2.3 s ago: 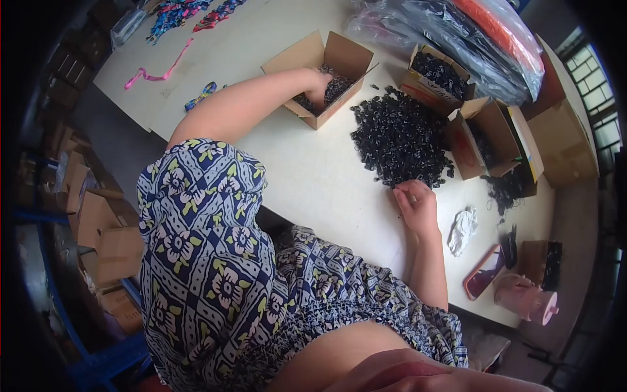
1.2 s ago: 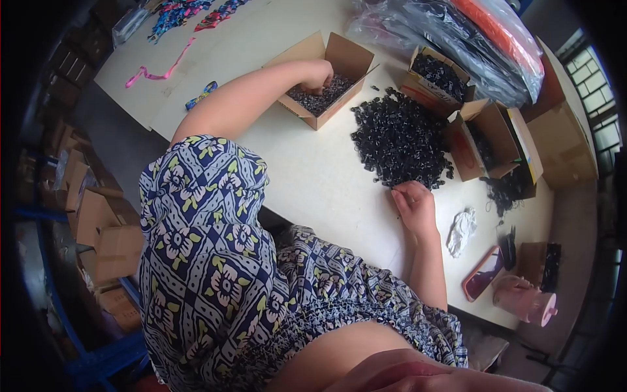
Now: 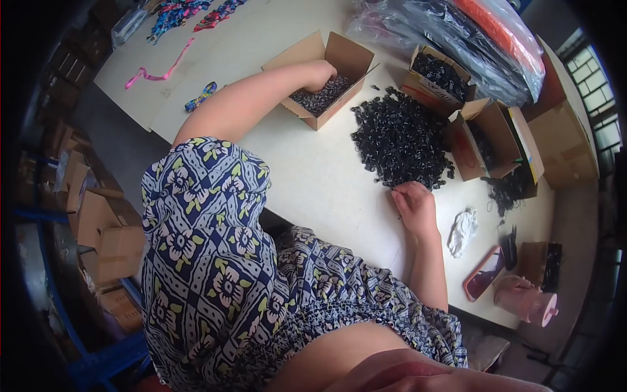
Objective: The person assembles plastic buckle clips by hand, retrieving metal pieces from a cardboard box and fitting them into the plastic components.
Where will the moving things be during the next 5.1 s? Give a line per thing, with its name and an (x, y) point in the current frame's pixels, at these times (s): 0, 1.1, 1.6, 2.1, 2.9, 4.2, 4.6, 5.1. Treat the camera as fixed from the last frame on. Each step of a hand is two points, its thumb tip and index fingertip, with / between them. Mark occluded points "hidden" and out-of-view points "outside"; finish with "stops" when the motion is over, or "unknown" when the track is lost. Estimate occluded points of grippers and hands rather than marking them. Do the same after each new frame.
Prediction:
left hand: (317, 87)/(332, 77) (312, 109)/(325, 108) (305, 111)/(313, 106) (308, 107)/(324, 78) (329, 90)/(340, 87) (314, 88)/(325, 85) (314, 90)/(318, 82) (346, 150)/(351, 145)

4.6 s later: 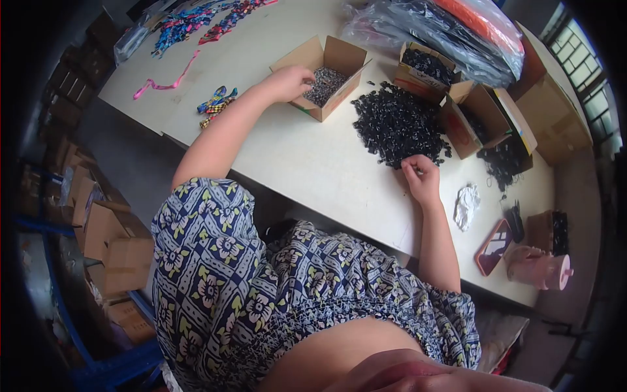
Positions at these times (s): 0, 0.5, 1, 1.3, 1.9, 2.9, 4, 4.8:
black plastic buckle clip: hidden hidden hidden (431, 159) (424, 155) (419, 158) (415, 157) (420, 151)
left hand: (304, 87)/(308, 79) (343, 146)/(348, 139) (394, 169)/(393, 163) (406, 162)/(403, 159) (419, 153)/(420, 150) (412, 164)/(420, 156) (406, 157)/(413, 150) (412, 150)/(415, 146)
right hand: (405, 166)/(406, 166) (428, 156)/(429, 153) (432, 162)/(433, 157) (433, 167)/(434, 160) (425, 167)/(428, 156) (421, 163)/(423, 165) (417, 163)/(418, 165) (424, 157)/(424, 160)

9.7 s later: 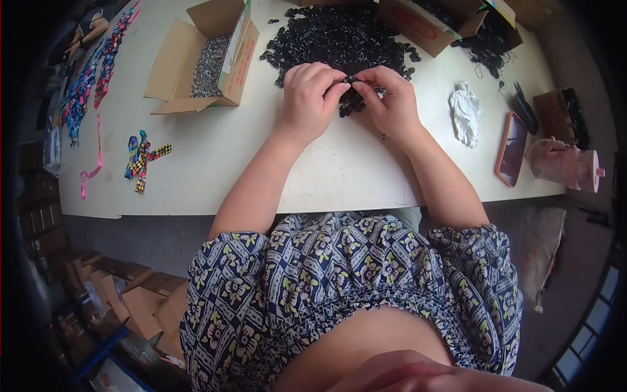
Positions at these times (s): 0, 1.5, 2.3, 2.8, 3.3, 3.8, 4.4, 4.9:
black plastic buckle clip: (350, 80) (349, 80) (351, 81) (347, 87) (355, 74) outside hidden hidden
left hand: (346, 85)/(341, 79) (343, 84)/(338, 79) (322, 67)/(318, 71) (187, 57)/(183, 49) (313, 66)/(315, 57) (322, 78)/(322, 67) (317, 90)/(327, 85) (318, 94)/(326, 87)
right hand: (355, 85)/(359, 78) (353, 86)/(358, 80) (353, 87)/(356, 82) (351, 92)/(355, 87) (359, 80)/(363, 75) (451, 7)/(457, 3) (350, 96)/(350, 87) (344, 102)/(345, 93)

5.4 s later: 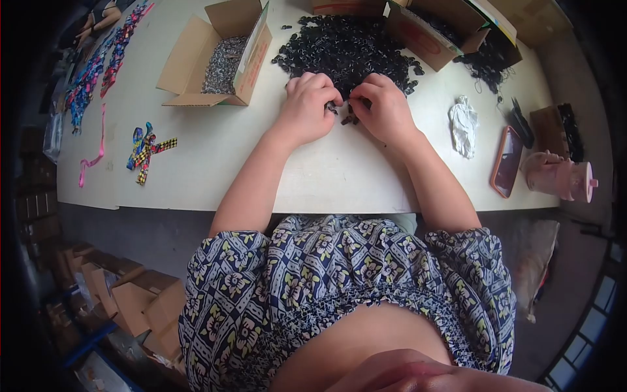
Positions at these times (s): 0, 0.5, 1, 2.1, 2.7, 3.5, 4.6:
left hand: (326, 109)/(336, 103) (333, 114)/(333, 109) (339, 97)/(338, 92) (335, 95)/(340, 82) (343, 96)/(339, 92) stops

